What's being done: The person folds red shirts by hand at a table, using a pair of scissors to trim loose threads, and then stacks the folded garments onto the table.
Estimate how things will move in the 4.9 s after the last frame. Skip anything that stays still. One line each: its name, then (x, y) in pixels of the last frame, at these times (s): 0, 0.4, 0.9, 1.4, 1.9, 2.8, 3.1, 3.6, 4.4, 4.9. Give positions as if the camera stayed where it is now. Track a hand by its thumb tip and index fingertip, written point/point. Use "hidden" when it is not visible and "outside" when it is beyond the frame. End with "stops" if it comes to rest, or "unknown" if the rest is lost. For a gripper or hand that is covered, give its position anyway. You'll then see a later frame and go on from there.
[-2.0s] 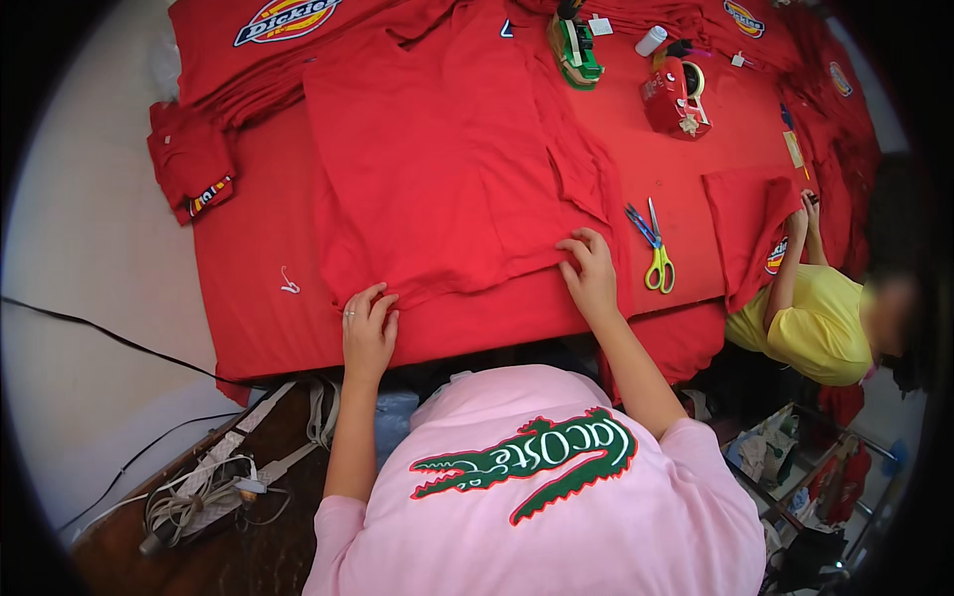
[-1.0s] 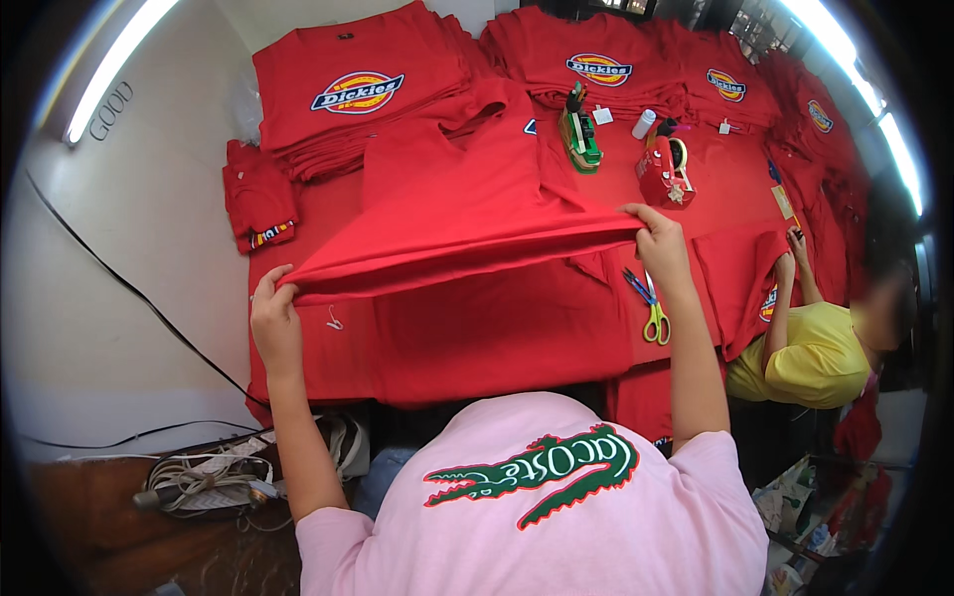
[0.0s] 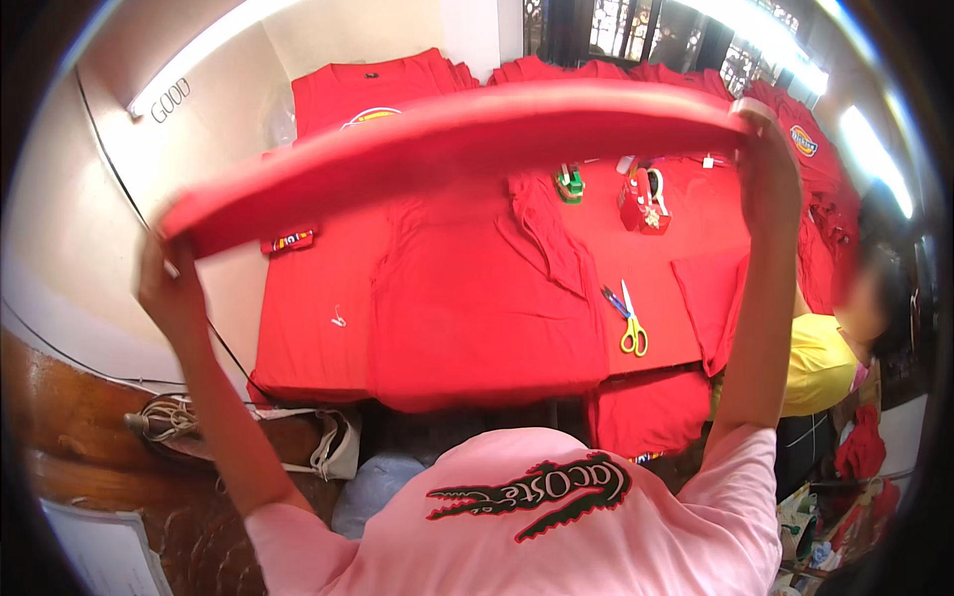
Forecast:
red sleeveless Dickies shirt: (455, 142) (493, 307) (495, 296) (495, 296) (495, 296) (495, 296) (495, 297) (506, 285) (615, 216) (506, 139)
left hand: (178, 227)/(176, 200) (386, 427)/(393, 419) (489, 366)/(499, 346) (432, 305)/(416, 278) (467, 269)/(458, 241) (423, 371)/(401, 353) (410, 393)/(397, 395) (410, 374)/(397, 375) (520, 377)/(531, 344) (297, 182)/(289, 163)
right hand: (749, 131)/(732, 115) (635, 375)/(626, 369) (561, 328)/(558, 304) (554, 294)/(559, 267) (517, 261)/(515, 235) (546, 376)/(542, 343) (562, 360)/(566, 327) (470, 407)/(436, 385) (751, 198)/(728, 159) (725, 129)/(705, 138)

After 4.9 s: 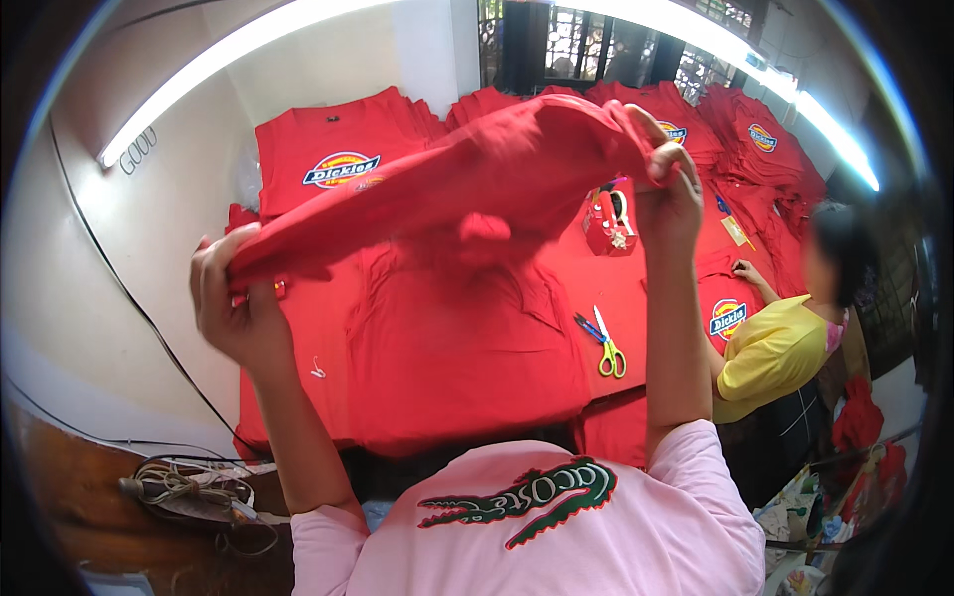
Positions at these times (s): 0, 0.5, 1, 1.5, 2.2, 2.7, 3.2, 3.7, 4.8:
red sleeveless Dickies shirt: (462, 186) (459, 329) (463, 324) stops
small blue thread snips: (590, 328) (590, 328) (590, 328) (590, 328) (590, 328) (590, 328) (580, 321) (526, 383) (509, 385)
left hand: (262, 250)/(253, 231) (385, 431)/(392, 427) (459, 367)/(455, 336) (465, 356)/(461, 324) (446, 327)/(434, 298) (424, 432)/(401, 407) (481, 425)/(489, 421) (481, 398)/(485, 399) (477, 391)/(482, 391)
right hand: (679, 162)/(658, 174) (595, 370)/(585, 372) (467, 379)/(464, 346) (486, 361)/(481, 330) (487, 314)/(491, 284) (517, 417)/(512, 391) (578, 333)/(589, 314) (521, 385)/(519, 382) (503, 393)/(504, 391)

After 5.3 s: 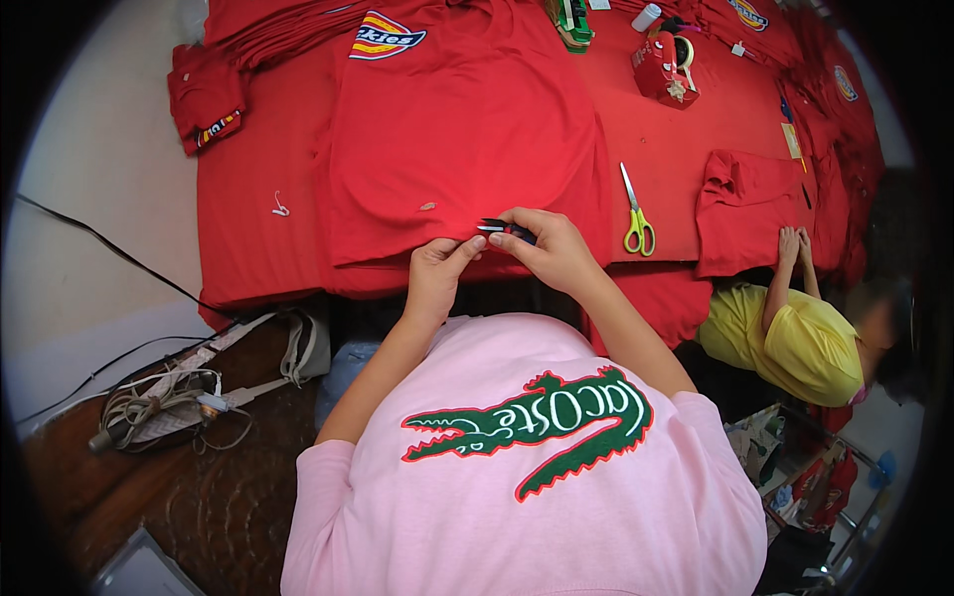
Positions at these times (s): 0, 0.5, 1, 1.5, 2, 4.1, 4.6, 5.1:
red sleeveless Dickies shirt: (462, 131) (462, 131) (462, 130) (465, 132) (466, 132) outside outside (466, 130)
small blue thread snips: (507, 229) (504, 226) (508, 224) (509, 222) (502, 220) hidden (647, 176) (647, 176)

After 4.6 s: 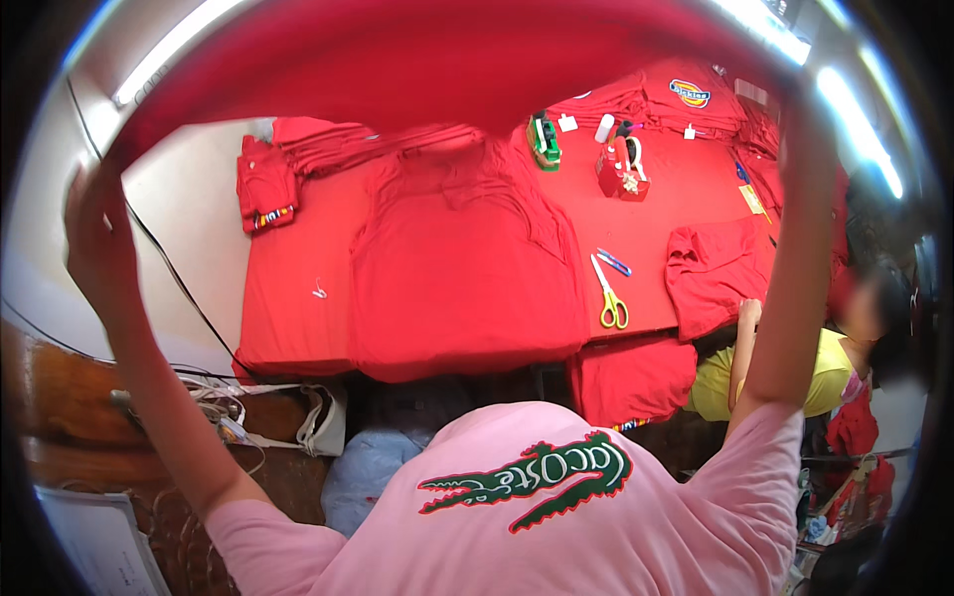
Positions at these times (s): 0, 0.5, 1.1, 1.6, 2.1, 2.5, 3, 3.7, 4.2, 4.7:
red sleeveless Dickies shirt: (455, 60) (469, 249) (471, 253) (475, 275) (475, 275) (475, 275) (482, 278) (475, 263) (485, 284) (486, 277)
left hand: (116, 185)/(112, 157) (372, 385)/(372, 371) (359, 383)/(364, 363) (415, 410)/(414, 398) (426, 290)/(403, 263) (367, 254)/(358, 244) (383, 234)/(381, 236) (368, 130)/(377, 134) (367, 171)/(372, 175) (384, 254)/(380, 251)
right hand: (772, 83)/(755, 57) (602, 338)/(592, 324) (622, 344)/(618, 331) (595, 351)/(598, 339) (521, 295)/(516, 267) (582, 225)/(585, 219) (540, 194)/(536, 197) (528, 97)/(528, 103) (537, 159)/(540, 163) (553, 220)/(551, 221)

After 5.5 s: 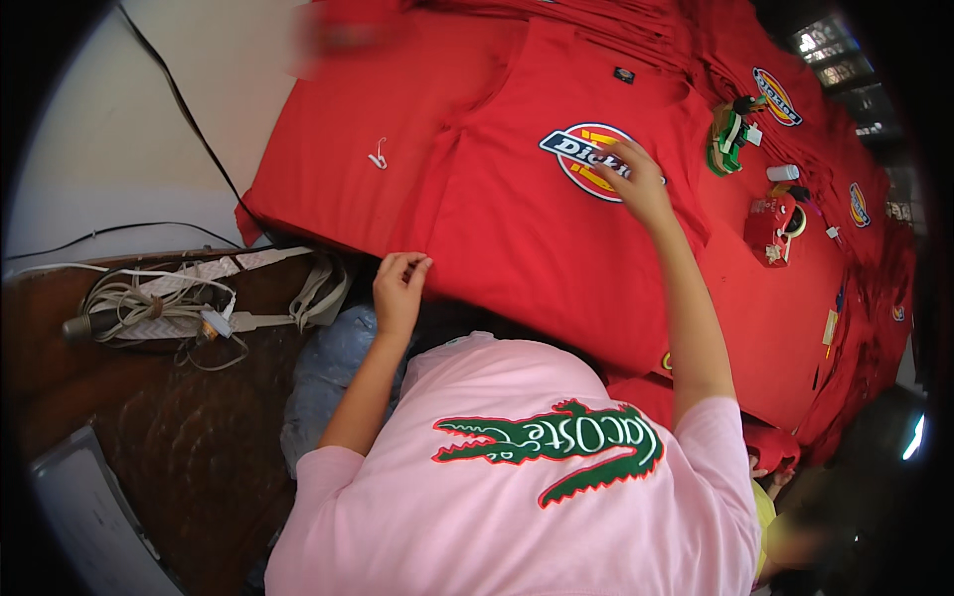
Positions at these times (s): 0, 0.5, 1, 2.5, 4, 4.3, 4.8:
left hand: (426, 258)/(420, 257) (433, 256)/(427, 261) (445, 245)/(440, 249) (418, 277)/(414, 274) (428, 236)/(418, 235) (427, 232)/(420, 232) (427, 235)/(411, 222)
right hand: (601, 167)/(605, 153) (472, 132)/(478, 125) (463, 111)/(469, 113) (672, 324)/(681, 317) (656, 340)/(648, 341) (658, 340)/(652, 342) (647, 354)/(651, 349)

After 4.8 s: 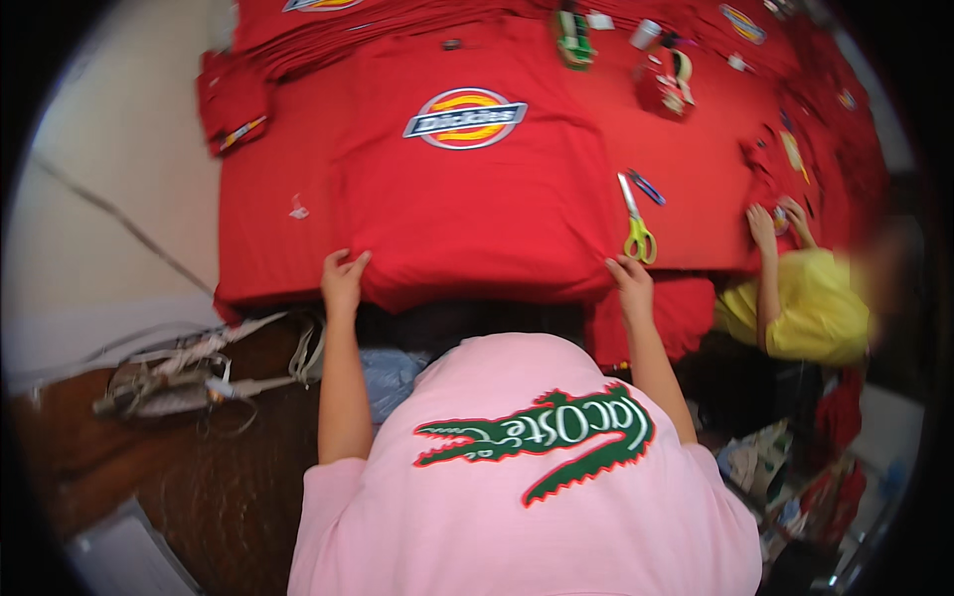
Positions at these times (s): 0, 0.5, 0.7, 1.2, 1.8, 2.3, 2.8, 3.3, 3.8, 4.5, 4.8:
red sleeveless Dickies shirt: (474, 164) (468, 176) (460, 177) (469, 177) (468, 173) (468, 173) (468, 173) (468, 173) (468, 173) (467, 184) (470, 185)
left hand: (364, 256)/(349, 254) (348, 271)/(336, 263) (345, 284)/(332, 269) (485, 242)/(477, 198) (405, 186)/(375, 154) (410, 166)/(387, 134) (430, 100)/(404, 67) (417, 184)/(392, 149) (366, 329)/(341, 313) (355, 319)/(368, 312) (359, 319)/(368, 313)
right hand: (610, 260)/(613, 255) (615, 260)/(611, 264) (617, 187)/(614, 184) (590, 157)/(587, 144) (556, 158)/(558, 134) (530, 172)/(550, 136) (478, 82)/(500, 54) (487, 194)/(509, 153) (594, 276)/(605, 252) (587, 295)/(595, 284) (579, 289)/(597, 279)

